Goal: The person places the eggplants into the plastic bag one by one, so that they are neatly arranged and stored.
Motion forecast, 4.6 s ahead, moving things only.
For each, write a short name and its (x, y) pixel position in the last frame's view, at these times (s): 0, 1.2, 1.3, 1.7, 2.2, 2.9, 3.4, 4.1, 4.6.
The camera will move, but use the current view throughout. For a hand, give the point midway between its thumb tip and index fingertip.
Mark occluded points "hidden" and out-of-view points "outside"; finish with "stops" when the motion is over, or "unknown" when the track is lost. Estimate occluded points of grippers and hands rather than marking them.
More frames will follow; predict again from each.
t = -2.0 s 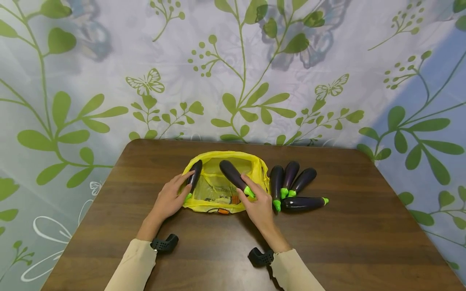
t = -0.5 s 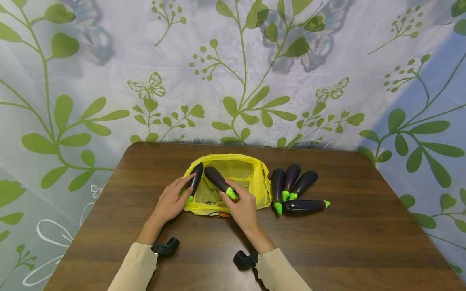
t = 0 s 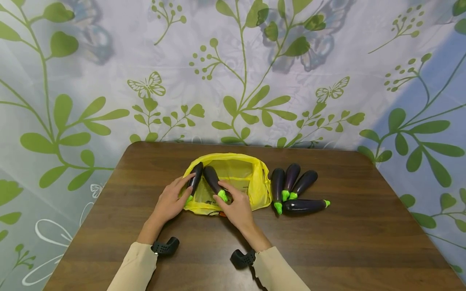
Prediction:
purple eggplant with green stem: (214, 183) (207, 182) (207, 182) (206, 181) (206, 180) (206, 178) stops
right hand: (219, 190) (206, 198) (206, 198) (206, 197) (205, 197) (202, 192) (203, 193) (203, 194) (207, 192)

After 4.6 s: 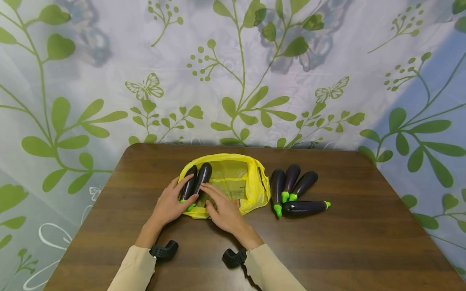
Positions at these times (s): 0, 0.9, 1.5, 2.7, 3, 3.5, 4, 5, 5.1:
right hand: (206, 194) (215, 194) (220, 192) (237, 182) (248, 178) (256, 176) (263, 174) (273, 171) (274, 171)

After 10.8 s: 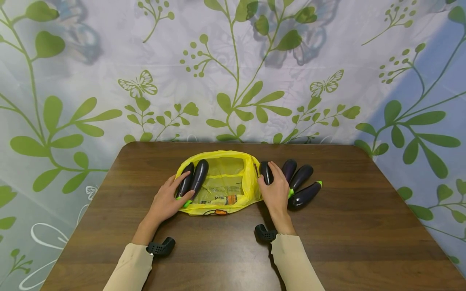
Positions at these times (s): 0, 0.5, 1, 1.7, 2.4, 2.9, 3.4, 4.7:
purple eggplant with green stem: (268, 179) (267, 178) (265, 178) (261, 177) (258, 177) (253, 178) (247, 179) (242, 179)
right hand: (269, 169) (268, 168) (266, 167) (263, 167) (260, 168) (255, 168) (249, 171) (239, 176)

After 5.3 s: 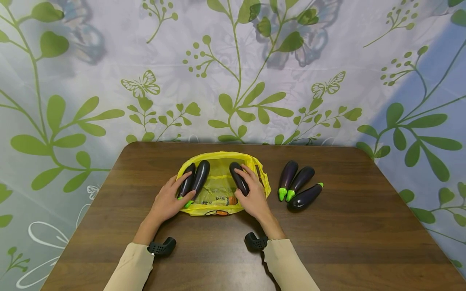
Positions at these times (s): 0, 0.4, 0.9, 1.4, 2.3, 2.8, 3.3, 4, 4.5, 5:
purple eggplant with green stem: (242, 180) (239, 179) (236, 179) (233, 179) (227, 178) (227, 178) (226, 179) (225, 180) (224, 181) (216, 184)
right hand: (239, 180) (241, 176) (238, 178) (237, 178) (232, 178) (231, 178) (230, 180) (229, 181) (228, 182) (225, 185)

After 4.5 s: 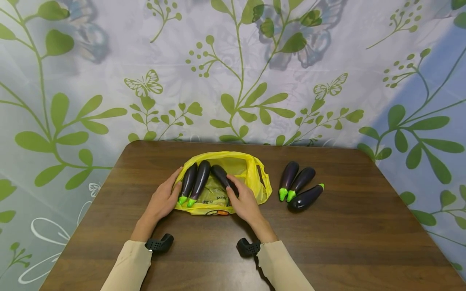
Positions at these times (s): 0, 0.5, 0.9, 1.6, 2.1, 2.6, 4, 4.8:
purple eggplant with green stem: (225, 180) (218, 184) (213, 183) stops
right hand: (229, 181) (227, 185) (223, 187) (222, 188) (225, 186) (230, 184) (250, 173) (260, 168)

